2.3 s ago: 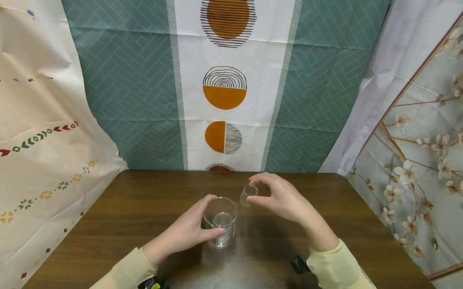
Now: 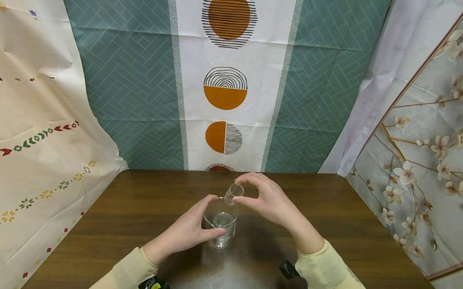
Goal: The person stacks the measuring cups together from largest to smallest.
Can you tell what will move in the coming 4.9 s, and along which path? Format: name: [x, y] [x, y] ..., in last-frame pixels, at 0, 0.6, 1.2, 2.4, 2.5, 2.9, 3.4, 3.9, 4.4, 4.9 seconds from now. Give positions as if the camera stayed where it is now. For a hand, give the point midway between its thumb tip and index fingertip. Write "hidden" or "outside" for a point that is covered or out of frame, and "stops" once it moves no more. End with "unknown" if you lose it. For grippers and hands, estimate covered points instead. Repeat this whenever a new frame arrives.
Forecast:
small clear measuring cup: [234, 195] [233, 196] [232, 198] [228, 204] [227, 206] [225, 212] [224, 214] [223, 216] stops
right hand: [232, 193] [231, 194] [231, 196] [225, 204] [225, 205] [222, 212] [221, 213] [221, 215] [220, 216] [220, 220]

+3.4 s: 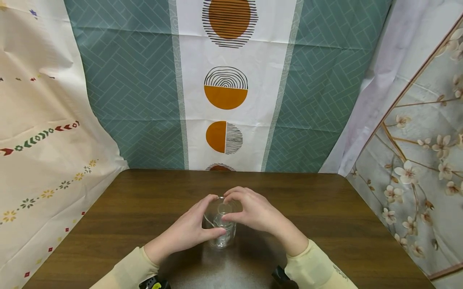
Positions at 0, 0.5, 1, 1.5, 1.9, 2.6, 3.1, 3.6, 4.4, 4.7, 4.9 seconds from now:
small clear measuring cup: [224, 214] [224, 216] [224, 217] [223, 219] [222, 220] stops
right hand: [221, 213] [221, 215] [221, 216] [220, 220] [220, 221] [220, 223] [220, 222] [219, 222] [218, 215] stops

